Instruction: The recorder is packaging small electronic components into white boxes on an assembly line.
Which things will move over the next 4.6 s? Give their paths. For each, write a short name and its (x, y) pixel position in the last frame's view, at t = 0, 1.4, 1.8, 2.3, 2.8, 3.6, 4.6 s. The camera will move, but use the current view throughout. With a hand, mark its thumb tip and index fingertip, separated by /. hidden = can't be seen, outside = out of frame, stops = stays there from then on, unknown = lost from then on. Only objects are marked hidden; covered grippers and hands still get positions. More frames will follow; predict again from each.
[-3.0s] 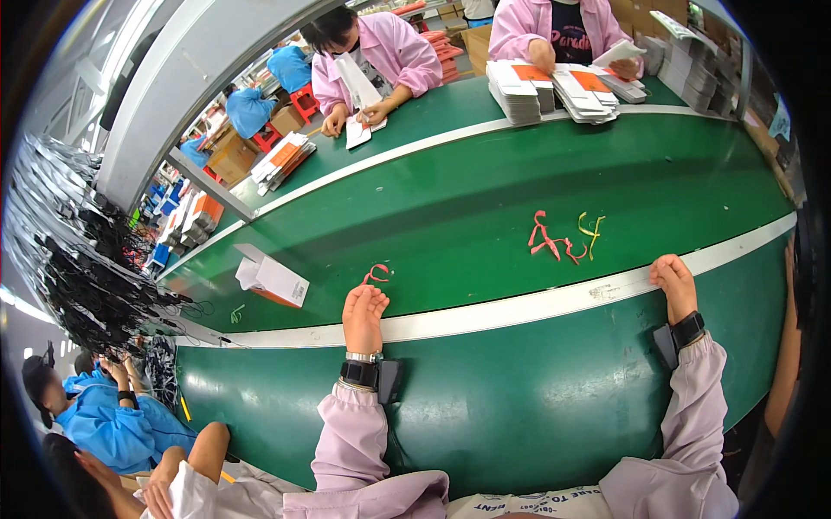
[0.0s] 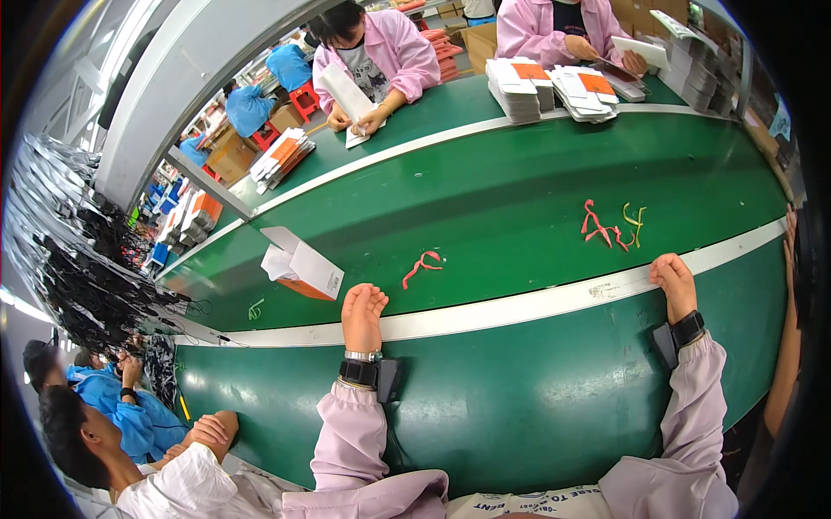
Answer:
white and orange cardboard box: (305, 270) (495, 312) (517, 322) (517, 324) (514, 327) (500, 331) (685, 258)
right hand: (661, 262)/(660, 266) (556, 347)/(571, 311) (534, 343)/(557, 304) (530, 342)/(532, 325) (524, 349)/(527, 319) (511, 347)/(508, 332) (690, 269)/(699, 261)

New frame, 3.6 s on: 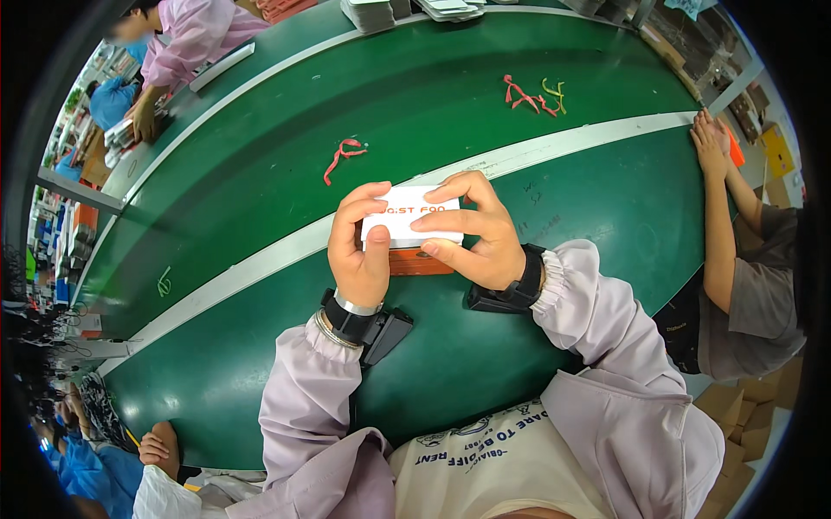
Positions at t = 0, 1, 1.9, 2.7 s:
white and orange cardboard box: (414, 228) (612, 131) (599, 127) (599, 127)
left hand: (384, 222)/(384, 204) (202, 266)/(210, 257) (201, 271)/(207, 265) (205, 269)/(210, 265)
right hand: (434, 245)/(426, 227) (621, 141)/(629, 132) (562, 156)/(555, 156) (546, 157)/(542, 160)

